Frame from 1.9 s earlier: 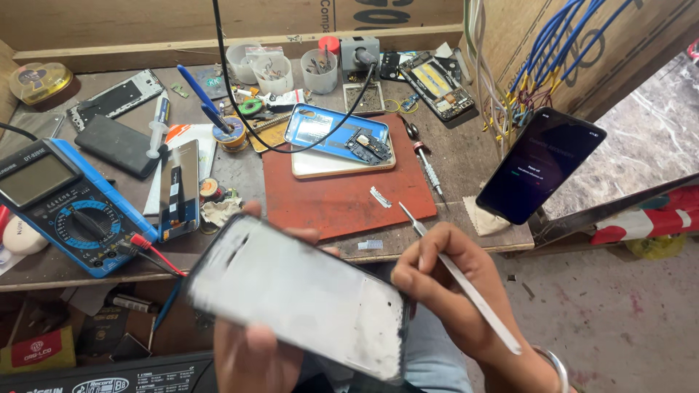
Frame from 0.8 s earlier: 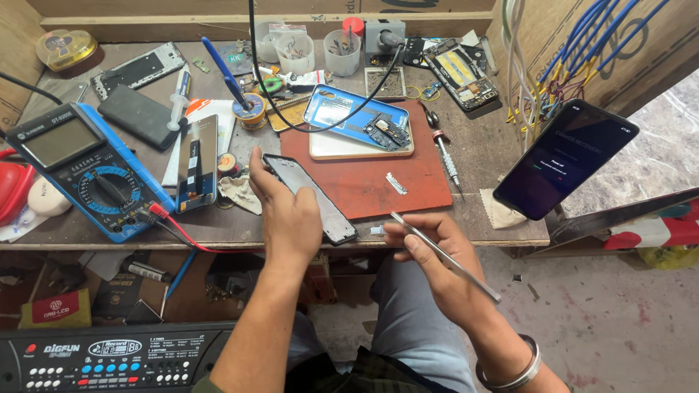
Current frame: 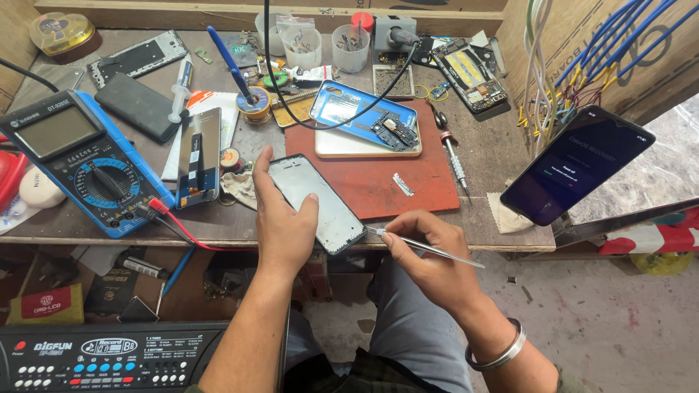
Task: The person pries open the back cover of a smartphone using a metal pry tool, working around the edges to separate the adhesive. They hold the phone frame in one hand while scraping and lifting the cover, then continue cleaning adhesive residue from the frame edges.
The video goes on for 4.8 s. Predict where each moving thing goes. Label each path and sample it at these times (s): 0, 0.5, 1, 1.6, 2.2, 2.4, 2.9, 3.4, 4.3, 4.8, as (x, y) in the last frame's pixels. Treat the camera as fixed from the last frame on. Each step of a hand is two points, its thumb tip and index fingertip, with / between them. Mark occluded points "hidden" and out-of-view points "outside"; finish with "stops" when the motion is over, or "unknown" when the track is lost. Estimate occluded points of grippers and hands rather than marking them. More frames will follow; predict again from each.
slim metal pry tool: (426, 248) (417, 242) (411, 236) (388, 223) (396, 225) (382, 215) (372, 210) (362, 199) (362, 200) (350, 193)
right hand: (387, 238)/(391, 232) (384, 232)/(388, 230) (373, 230)/(379, 229) (355, 217)/(352, 209) (356, 217)/(362, 215) (345, 206)/(348, 201) (337, 202)/(344, 199) (329, 196)/(336, 189) (330, 200)/(335, 192) (324, 195)/(327, 185)

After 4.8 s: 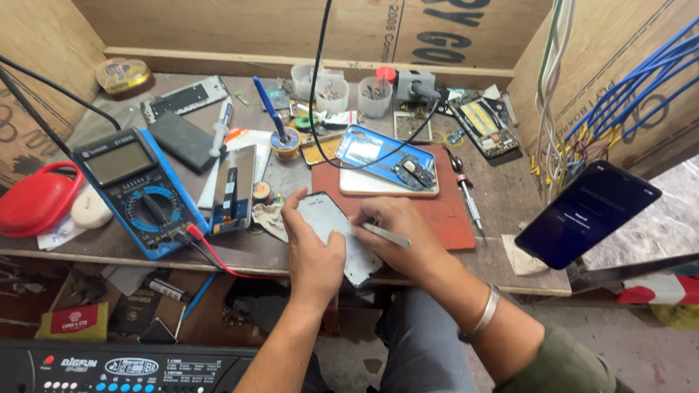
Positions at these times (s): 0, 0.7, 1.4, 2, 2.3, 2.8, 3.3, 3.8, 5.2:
black phone frame with silver plate: (337, 239) (340, 240) (343, 240) (347, 247) (347, 250) (465, 373) (460, 353) (399, 280) (397, 251)
slim metal pry tool: (380, 231) (359, 202) (391, 228) (380, 225) (499, 302) (591, 360) (585, 380) (583, 354) (488, 332)
left hand: (333, 230)/(301, 190) (334, 232)/(302, 192) (337, 232)/(304, 189) (340, 239)/(309, 196) (335, 245)/(307, 204) (434, 372)/(353, 242) (432, 341)/(365, 252) (391, 265)/(347, 224) (393, 276)/(400, 263)
right hand: (356, 232)/(359, 223) (333, 203)/(335, 195) (365, 233)/(370, 228) (358, 228)/(362, 223) (451, 299)/(452, 291) (527, 336)/(534, 325) (565, 336)/(497, 324) (600, 336)/(508, 331) (445, 306)/(458, 297)

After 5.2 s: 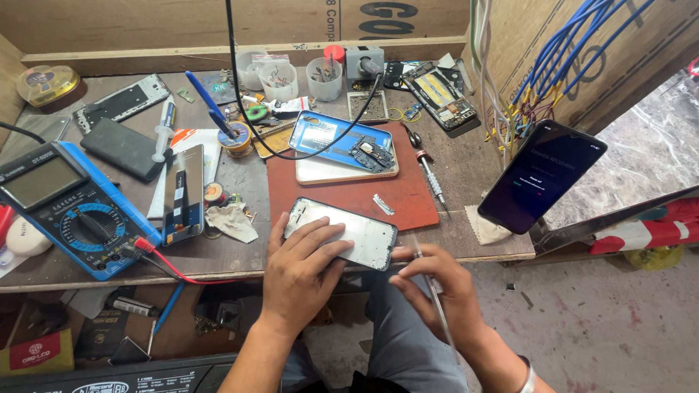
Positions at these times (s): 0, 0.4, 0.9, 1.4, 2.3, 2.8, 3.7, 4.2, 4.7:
black phone frame with silver plate: (340, 234) (348, 239) (353, 243) (353, 243) (337, 240) (327, 231) (317, 230) stops
slim metal pry tool: (437, 302) (498, 304) (489, 343) (486, 364) (456, 267) (440, 247) (411, 225) (395, 216) (374, 203)
left hand: (342, 260)/(347, 246) (351, 273)/(353, 253) (408, 325)/(408, 304) (401, 335)/(398, 325) (352, 277)/(345, 243) (349, 258)/(342, 235) (339, 256)/(332, 233) (343, 255)/(335, 232) (340, 260)/(333, 237)
right hand: (395, 282)/(406, 272) (475, 278)/(465, 271) (451, 337)/(453, 324) (435, 356)/(440, 346) (418, 254)/(414, 240) (403, 240)/(400, 228) (376, 229)/(378, 218) (358, 218)/(360, 209) (333, 211)/(336, 203)

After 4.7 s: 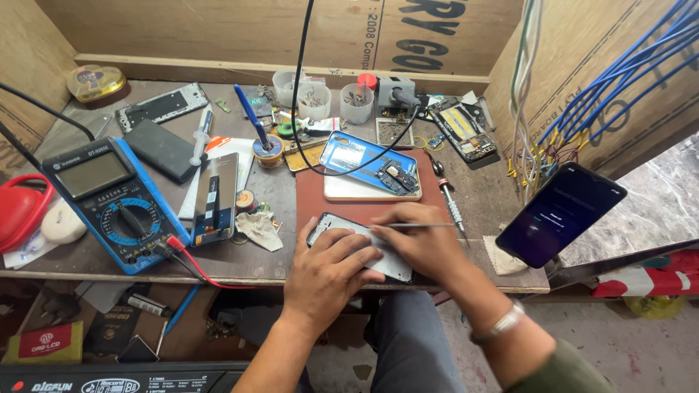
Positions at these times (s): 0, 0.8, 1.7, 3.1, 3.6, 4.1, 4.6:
black phone frame with silver plate: (360, 248) (361, 250) (360, 250) (359, 250) (360, 250) (357, 249) (375, 255)
slim metal pry tool: (414, 226) (381, 206) (372, 194) (360, 196) (363, 184) (382, 180) (520, 239)
left hand: (382, 277)/(375, 254) (383, 279)/(376, 254) (382, 280)/(374, 255) (381, 281)/(372, 254) (381, 279)/(372, 254) (378, 278)/(372, 254) (351, 273)/(357, 256)
right hand: (374, 230)/(377, 222) (351, 219)/(354, 214) (338, 212)/(342, 209) (333, 210)/(339, 204) (330, 203)/(337, 203) (347, 194)/(348, 193) (482, 227)/(452, 203)

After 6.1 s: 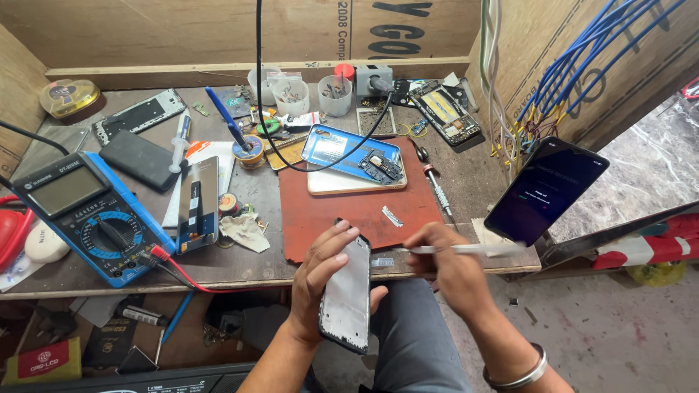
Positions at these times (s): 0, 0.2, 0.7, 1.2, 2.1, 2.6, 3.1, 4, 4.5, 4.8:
black phone frame with silver plate: (347, 288) (348, 284) (353, 288) (351, 286) (331, 278) (316, 260) (313, 257) (315, 253) stops
slim metal pry tool: (461, 250) (432, 259) (420, 256) (419, 267) (419, 259) (409, 245) (413, 246) (399, 230) (404, 233) (383, 216)
left hand: (388, 287)/(344, 256) (387, 285)/(344, 257) (382, 285)/(357, 270) (379, 279)/(351, 261) (370, 269)/(324, 238) (354, 259)/(309, 223) (354, 260)/(309, 225) (354, 255)/(312, 222) (357, 252)/(315, 222) (357, 249)/(316, 221)
right hand: (437, 229)/(409, 244) (398, 251)/(394, 243) (386, 253)/(384, 249) (381, 257)/(382, 248) (383, 252)/(380, 245) (377, 244)/(374, 239) (376, 244)/(371, 241) (366, 230)/(367, 227) (370, 233)/(373, 231) (354, 219)/(356, 217)

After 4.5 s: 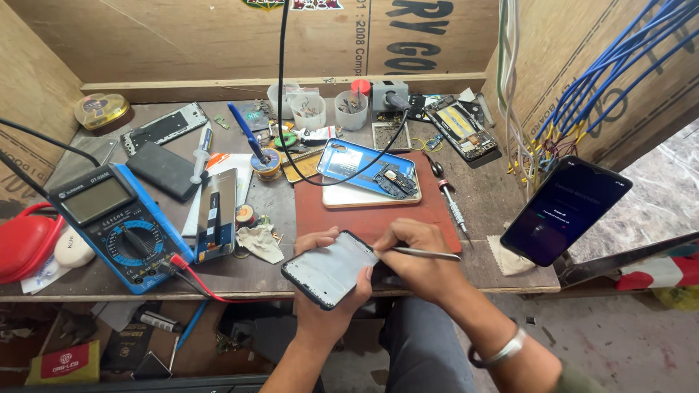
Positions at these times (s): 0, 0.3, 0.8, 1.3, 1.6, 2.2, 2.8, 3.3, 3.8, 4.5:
black phone frame with silver plate: (330, 270) (328, 268) (329, 270) (331, 272) (332, 275) (330, 279) (328, 279) (315, 269) (311, 303) (320, 358)
slim metal pry tool: (417, 253) (395, 234) (403, 225) (413, 239) (393, 228) (410, 233) (420, 238) (410, 233) (498, 319) (497, 341)
left hand: (368, 271)/(327, 241) (368, 268)/(328, 239) (367, 273)/(327, 241) (369, 275)/(328, 242) (373, 278)/(333, 245) (367, 280)/(325, 248) (365, 282)/(324, 249) (349, 275)/(314, 240) (340, 319)/(305, 241) (374, 375)/(311, 280)
right hand: (382, 252)/(385, 250) (366, 237)/(368, 235) (366, 233)/(372, 234) (376, 243)/(380, 245) (362, 234)/(366, 235) (372, 243)/(378, 245) (382, 250)/(386, 251) (366, 233)/(369, 226) (451, 314)/(457, 301) (437, 314)/(436, 304)

